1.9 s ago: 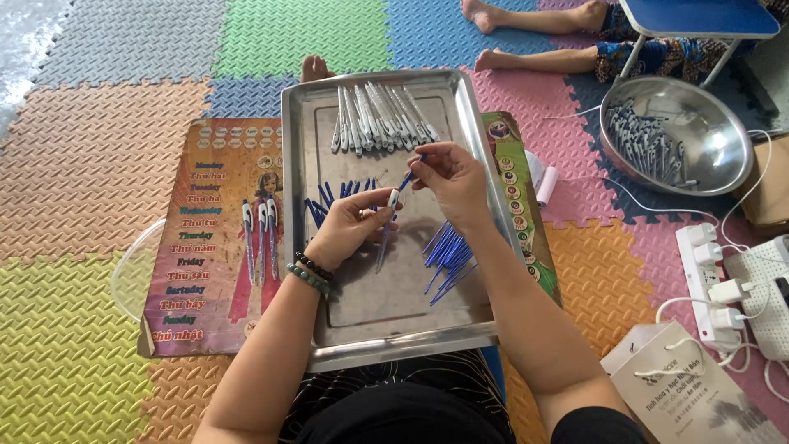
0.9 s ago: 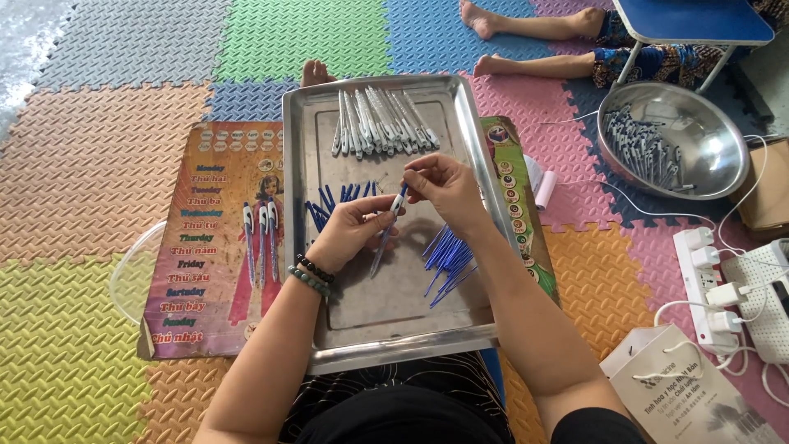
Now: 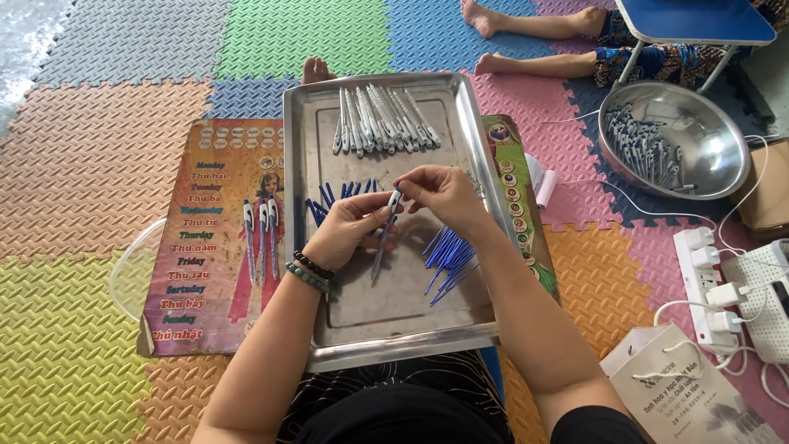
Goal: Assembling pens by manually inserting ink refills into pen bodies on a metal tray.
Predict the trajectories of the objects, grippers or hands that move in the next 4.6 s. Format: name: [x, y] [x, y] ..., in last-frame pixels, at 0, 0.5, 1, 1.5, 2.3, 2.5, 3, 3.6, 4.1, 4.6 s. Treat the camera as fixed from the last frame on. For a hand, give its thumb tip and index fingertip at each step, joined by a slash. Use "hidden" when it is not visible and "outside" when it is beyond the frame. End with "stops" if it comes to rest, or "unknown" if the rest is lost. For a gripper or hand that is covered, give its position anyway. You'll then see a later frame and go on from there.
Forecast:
clear pen body with white clip: [385, 236] [385, 237] [386, 238] [339, 237] [264, 234] stops
clear pen body with white clip: hidden hidden hidden hidden [337, 117] [341, 115] [300, 108] [391, 221] [390, 223] [385, 217]
left hand: [388, 211]/[394, 194] [388, 214]/[394, 197] [388, 213]/[396, 198] [330, 178]/[326, 151] [330, 152]/[324, 133] [331, 145]/[328, 140] [306, 118]/[295, 116] [395, 214]/[395, 184] [391, 218]/[395, 187] [384, 212]/[386, 181]
right hand: [400, 185]/[398, 182] [396, 186]/[401, 190] [398, 187]/[401, 190] [421, 164]/[417, 156] [414, 184]/[419, 183] [416, 185]/[418, 182] [416, 181]/[412, 174] [411, 164]/[416, 158] [404, 180]/[409, 172] [443, 241]/[438, 239]

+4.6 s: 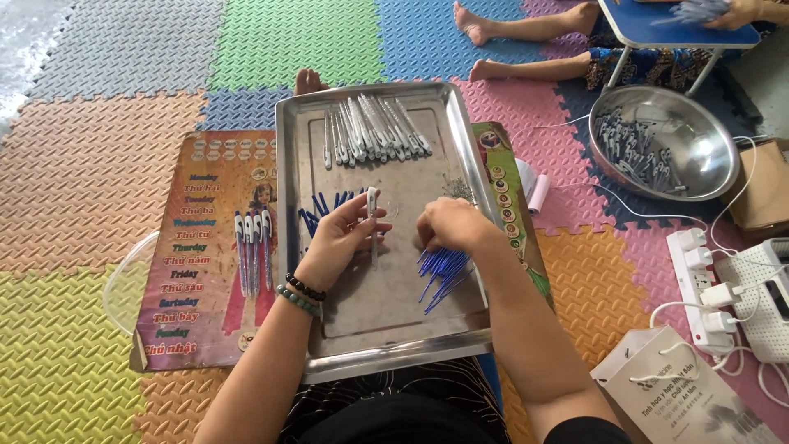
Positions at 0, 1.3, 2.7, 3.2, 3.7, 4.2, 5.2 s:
clear pen body with white clip: [374, 228] [385, 250] [378, 236] [380, 223] stops
thin blue ink refill: hidden [412, 178] [379, 238] hidden hidden hidden hidden
blue pen plunger: hidden hidden [410, 177] [404, 187] [400, 188] [398, 193] hidden
left hand: [372, 222]/[374, 192] [388, 247]/[392, 209] [381, 232]/[384, 204] [380, 228]/[384, 203] [374, 224]/[381, 198] [374, 221]/[382, 196] [378, 233]/[385, 201]
right hand: [433, 250]/[428, 248] [418, 165]/[433, 140] [408, 173]/[415, 154] [404, 175]/[411, 169] [410, 174]/[408, 173] [401, 182]/[405, 189] [398, 191]/[403, 207]

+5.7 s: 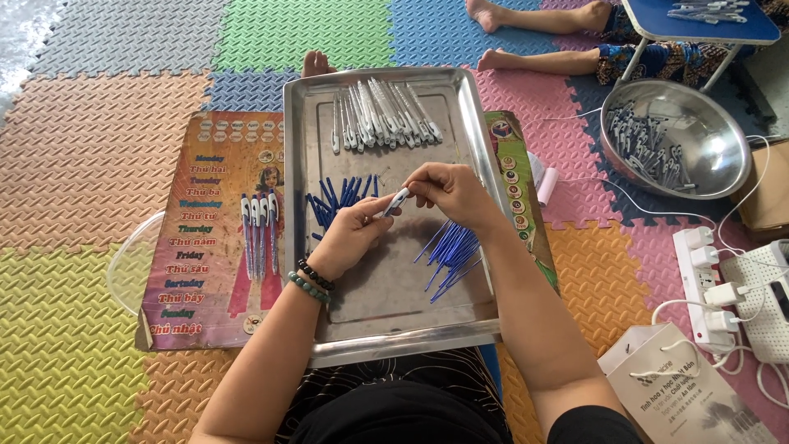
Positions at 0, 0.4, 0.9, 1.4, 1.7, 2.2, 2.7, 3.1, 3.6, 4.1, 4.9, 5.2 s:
clear pen body with white clip: [387, 210] [387, 210] [389, 212] [390, 208] [366, 198] [269, 207] [270, 231] stops
clear pen body with white clip: [335, 126] [335, 126] [335, 126] [335, 126] [335, 126] [335, 126] [340, 116] [312, 100] [391, 218] [393, 232] [360, 205] [372, 234]
thin blue ink refill: hidden hidden hidden hidden hidden [426, 247] [419, 191] [423, 181] [444, 153] [423, 166] [361, 216] [370, 245]
left hand: [388, 221]/[397, 192] [389, 222]/[398, 195] [391, 223]/[399, 194] [390, 221]/[399, 192] [361, 210]/[365, 188] [278, 201]/[264, 185] [336, 150]/[324, 148] [302, 104]/[289, 100] [387, 196]/[392, 185] [397, 213]/[404, 198] [350, 179]/[357, 168] [375, 198]/[374, 181]
right hand: [410, 182]/[408, 190] [408, 179]/[414, 197] [411, 178]/[428, 202] [410, 173]/[420, 201] [413, 202]/[415, 199] [428, 249]/[424, 244] [411, 190]/[403, 166] [421, 173]/[423, 143] [461, 138]/[473, 118] [434, 149]/[443, 128] [387, 181]/[368, 168] [389, 180]/[375, 172]

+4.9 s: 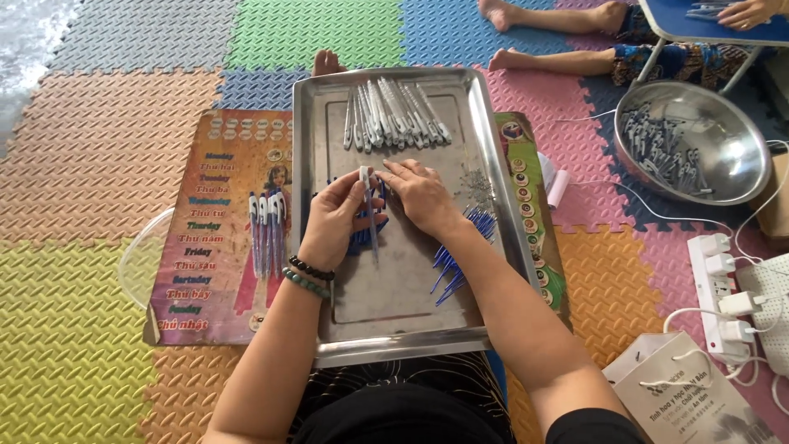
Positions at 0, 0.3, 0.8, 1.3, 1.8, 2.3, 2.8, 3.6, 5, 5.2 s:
clear pen body with white clip: [370, 210] [382, 238] [377, 230] [375, 239] [386, 235] [382, 231] [380, 241] [370, 216] [391, 233] [392, 236]
thin blue ink refill: [371, 220] [379, 249] [403, 240] [429, 230] [429, 230] [426, 233] [422, 193] [388, 170] [389, 239] hidden
small metal spring: hidden hidden [420, 174] [414, 177] [403, 191] hidden hidden hidden hidden hidden
left hand: [360, 183]/[368, 172] [385, 202]/[385, 184] [392, 218]/[406, 212] [383, 208]/[391, 191] [392, 212]/[402, 202] [387, 203]/[394, 193] [391, 211]/[398, 201] [369, 190]/[378, 175] [395, 214]/[407, 201] [397, 217]/[408, 207]
right hand: [397, 185]/[378, 171] [399, 184]/[385, 175] [422, 181]/[417, 167] [416, 171]/[423, 166] [406, 191]/[412, 183] [440, 227]/[439, 223] [433, 182]/[431, 181] [395, 188]/[401, 152] [410, 182]/[418, 166] [418, 171]/[421, 169]

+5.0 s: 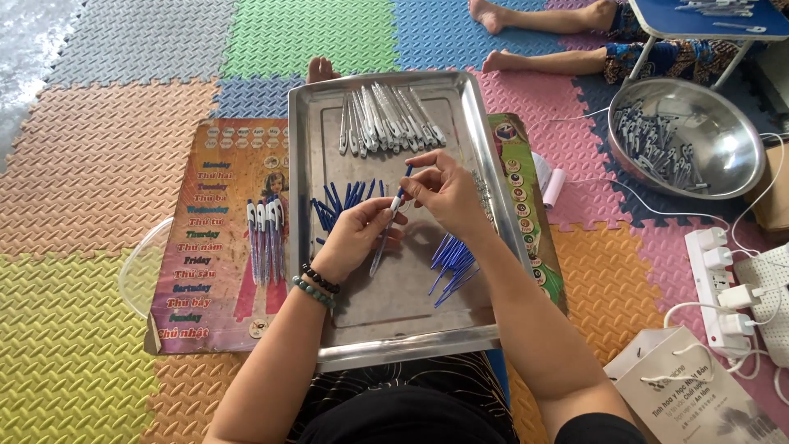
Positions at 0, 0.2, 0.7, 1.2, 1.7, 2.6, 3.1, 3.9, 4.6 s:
clear pen body with white clip: [385, 234] [386, 237] [387, 238] [386, 239] [385, 241] [386, 244] [388, 247] [390, 250] [256, 243]
left hand: [389, 215]/[400, 202] [391, 218]/[402, 208] [390, 220]/[401, 207] [388, 216]/[401, 207] [388, 215]/[400, 207] [386, 214]/[401, 207] [390, 218]/[403, 212] [392, 221]/[405, 214] [258, 210]/[251, 203]
right hand: [402, 183]/[409, 167] [409, 171]/[412, 169] [407, 182]/[417, 180] [405, 187]/[407, 187] [395, 193]/[403, 199] [397, 197]/[396, 198] [399, 196]/[410, 203] [400, 199]/[409, 203] [448, 247]/[439, 239]

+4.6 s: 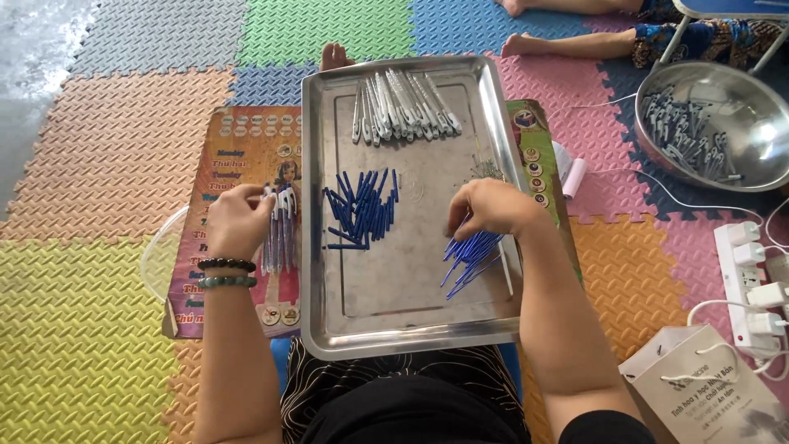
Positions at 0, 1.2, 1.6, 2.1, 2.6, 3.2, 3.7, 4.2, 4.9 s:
clear pen body with white clip: [356, 115] [322, 105] [329, 139] [391, 209] [398, 215] [392, 210] [409, 223] [404, 225] [378, 201]
small metal spring: hidden hidden hidden [409, 145] [407, 173] hidden hidden hidden hidden
thin blue ink refill: hidden hidden hidden hidden hidden hidden [442, 144] [431, 145] [380, 214]
left hand: [271, 198]/[264, 190] [316, 114]/[309, 110] [310, 107]/[309, 87] [391, 183]/[397, 169] [400, 192]/[406, 177] [392, 187]/[399, 172] [409, 202]/[417, 186] [406, 203]/[414, 187] [367, 179]/[371, 152]
right hand: [461, 240]/[452, 232] [448, 154]/[445, 150] [384, 160]/[380, 163] [413, 151]/[415, 138] [408, 177]/[408, 168] [455, 253]/[458, 247] [450, 126]/[465, 95] [436, 123]/[446, 97] [392, 197]/[395, 199]

